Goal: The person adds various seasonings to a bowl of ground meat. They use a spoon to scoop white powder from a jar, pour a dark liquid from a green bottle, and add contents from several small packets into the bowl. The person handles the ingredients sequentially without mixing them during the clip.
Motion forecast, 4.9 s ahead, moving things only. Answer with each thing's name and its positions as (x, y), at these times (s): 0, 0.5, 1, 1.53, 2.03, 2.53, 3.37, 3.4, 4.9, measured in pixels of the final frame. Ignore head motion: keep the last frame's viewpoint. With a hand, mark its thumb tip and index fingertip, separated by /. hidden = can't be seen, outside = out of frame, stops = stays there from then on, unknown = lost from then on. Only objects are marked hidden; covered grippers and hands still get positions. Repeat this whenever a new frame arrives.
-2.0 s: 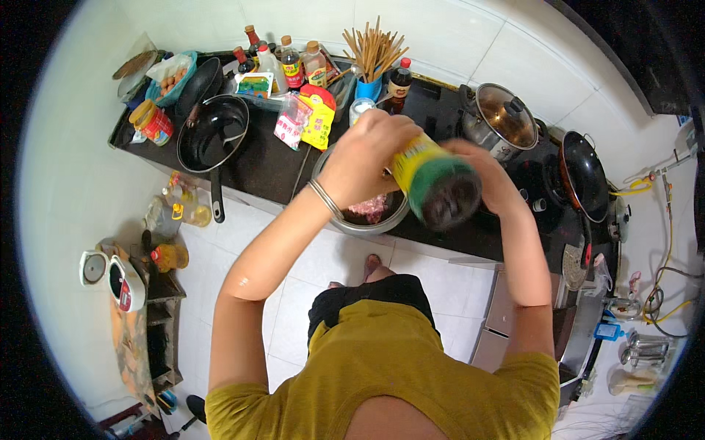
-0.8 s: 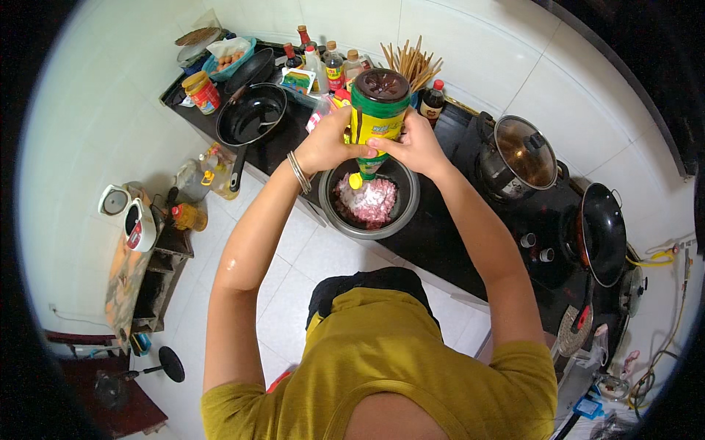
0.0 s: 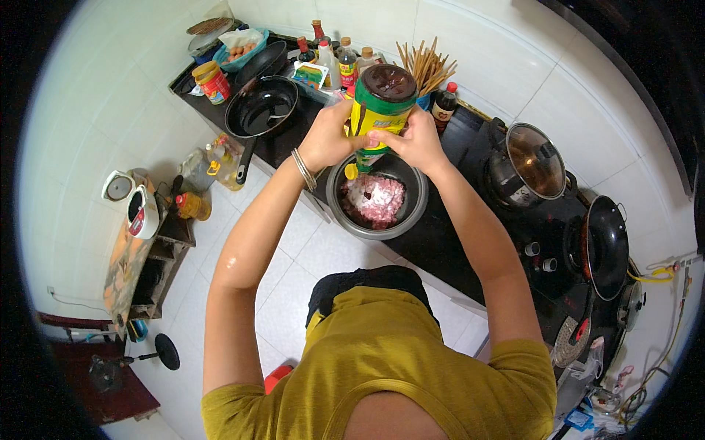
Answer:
green sauce bottle with yellow label and cap: (379, 118) (398, 113) (384, 117) (367, 115) (384, 106) (398, 119) (384, 129) (384, 129) (378, 145)
left hand: (371, 141)/(366, 114) (394, 141)/(387, 108) (378, 142)/(371, 114) (363, 137)/(353, 110) (381, 132)/(377, 92) (387, 151)/(382, 112) (377, 151)/(371, 121) (377, 150)/(371, 119) (373, 161)/(368, 131)
right hand: (372, 135)/(383, 107) (391, 134)/(401, 99) (376, 137)/(386, 106) (360, 131)/(370, 107) (378, 128)/(390, 87) (385, 150)/(397, 113) (376, 147)/(388, 115) (377, 146)/(387, 116) (371, 157)/(381, 131)

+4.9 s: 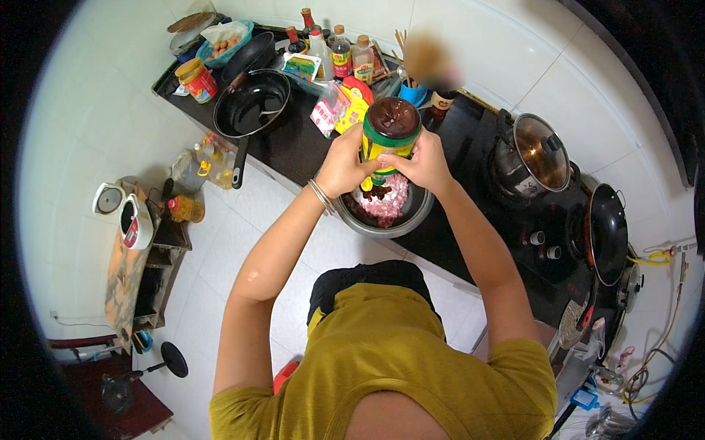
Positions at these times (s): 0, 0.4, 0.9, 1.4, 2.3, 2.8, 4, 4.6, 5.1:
green sauce bottle with yellow label and cap: (388, 143) (387, 137) (381, 128) (398, 126) (392, 109) (397, 122) (438, 165) (411, 125) (370, 43)
left hand: (383, 161)/(377, 128) (381, 155)/(371, 126) (374, 153)/(369, 116) (397, 148)/(390, 112) (383, 132)/(377, 96) (392, 141)/(386, 106) (352, 173)/(350, 133) (388, 103)/(379, 64) (370, 11)/outside
right hand: (382, 156)/(391, 128) (378, 153)/(387, 125) (374, 154)/(381, 113) (391, 145)/(405, 106) (383, 129)/(394, 90) (388, 138)/(398, 106) (462, 160)/(460, 157) (434, 125)/(413, 115) (428, 117)/(419, 122)

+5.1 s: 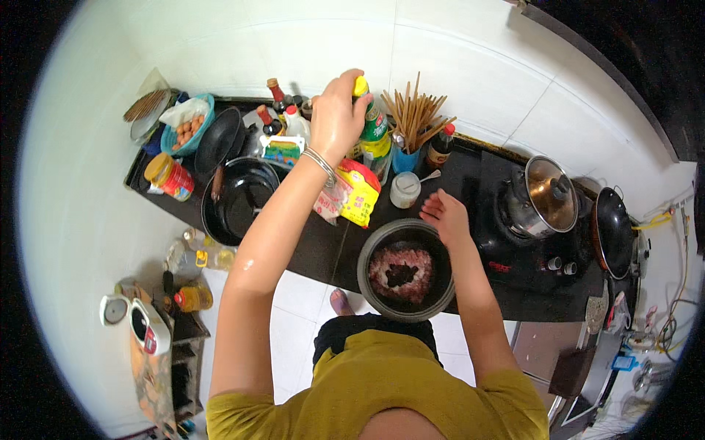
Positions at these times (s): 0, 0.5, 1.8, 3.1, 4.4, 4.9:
clear spice packet with red top: hidden hidden (414, 183) (418, 253) (412, 253) (410, 254)
left hand: (369, 95)/(359, 74) (383, 121)/(381, 105) (392, 168)/(392, 165) (399, 264)/(394, 262) stops
right hand: (441, 191)/(432, 197) (439, 215)/(438, 219) (414, 207)/(411, 197) (448, 251)/(447, 245) (440, 248)/(439, 246) (435, 250)/(433, 244)

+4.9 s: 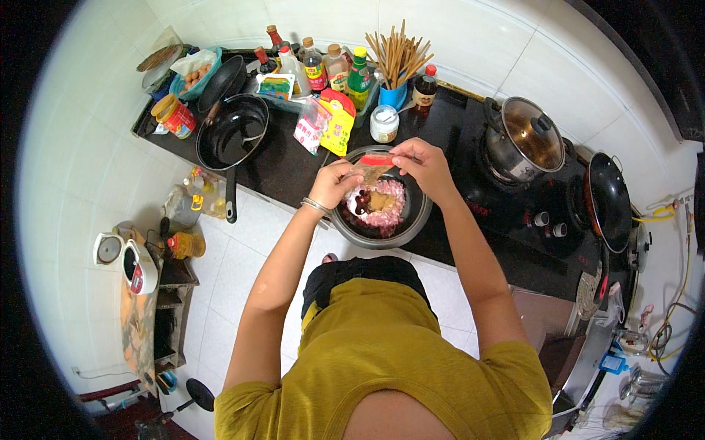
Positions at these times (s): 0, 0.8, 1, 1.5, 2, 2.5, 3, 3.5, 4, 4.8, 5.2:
clear spice packet with red top: (372, 167) (371, 163) (370, 163) (371, 166) (372, 168) (370, 164) (371, 158) (369, 161) (368, 154) stops
right hand: (395, 160)/(394, 156) (393, 156)/(390, 154) (394, 153)/(391, 153) (390, 160)/(389, 155) (386, 164)/(386, 160) (390, 158)/(389, 159) (388, 152)/(387, 154) (386, 157)/(389, 159) (388, 155)/(389, 158) (384, 150)/(383, 143) (383, 147)/(383, 150)

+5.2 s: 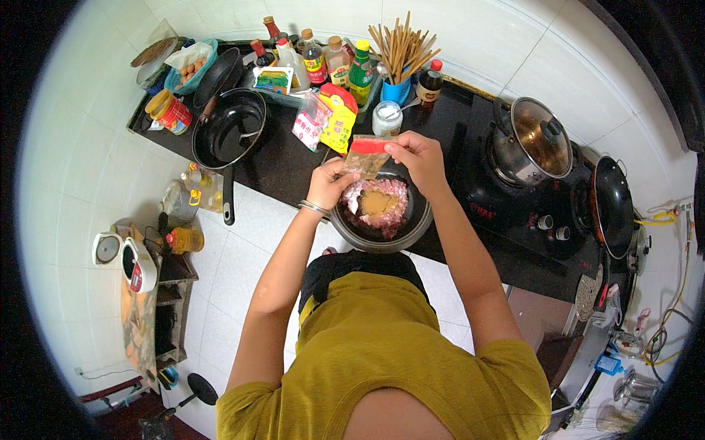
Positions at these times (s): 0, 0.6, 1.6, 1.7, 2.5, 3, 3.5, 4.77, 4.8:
clear spice packet with red top: (367, 156) (368, 154) (369, 156) (371, 158) (374, 152) (372, 156) (370, 155) (385, 163) (385, 164)
right hand: (388, 150)/(387, 153) (389, 148)/(389, 149) (390, 153)/(393, 157) (390, 153)/(393, 157) (390, 149)/(391, 152) (390, 152)/(394, 153) (382, 155)/(380, 148) (400, 167)/(399, 163) (401, 167)/(400, 164)

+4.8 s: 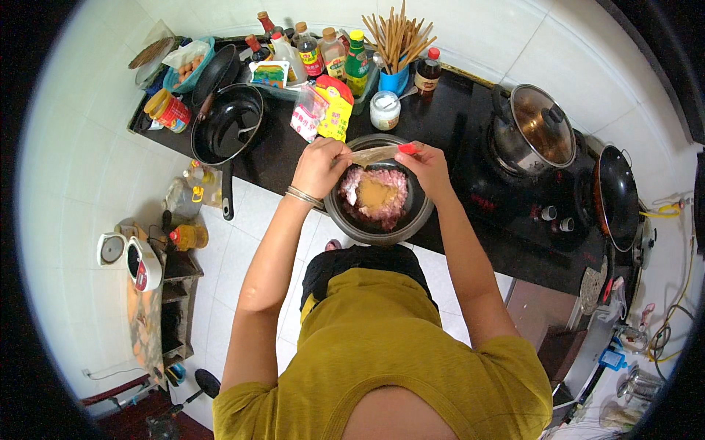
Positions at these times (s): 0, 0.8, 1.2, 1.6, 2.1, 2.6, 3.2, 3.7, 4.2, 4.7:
clear spice packet with red top: (381, 154) (385, 182) (391, 176) (420, 193) (519, 308) (548, 397) (553, 395) (550, 389) (560, 382) (565, 389)
clear packet with blue top: hidden hidden hidden hidden hidden hidden (559, 369) (549, 367) (568, 382) (575, 390)
left hand: (348, 161)/(345, 157) (332, 198)/(326, 183) (328, 209)/(323, 195) (329, 245)/(328, 236) (454, 299)/(458, 292) (553, 358)/(557, 354) (568, 355)/(568, 353) (545, 359)/(543, 359) (566, 373)/(564, 374) (570, 381)/(570, 384)
right hand: (399, 157)/(397, 154) (403, 189)/(408, 187) (408, 193)/(413, 191) (426, 214)/(422, 217) (514, 328)/(510, 325) (541, 404)/(541, 400) (549, 401)/(549, 402) (548, 394)/(549, 392) (558, 391)/(559, 390) (563, 395)/(563, 396)

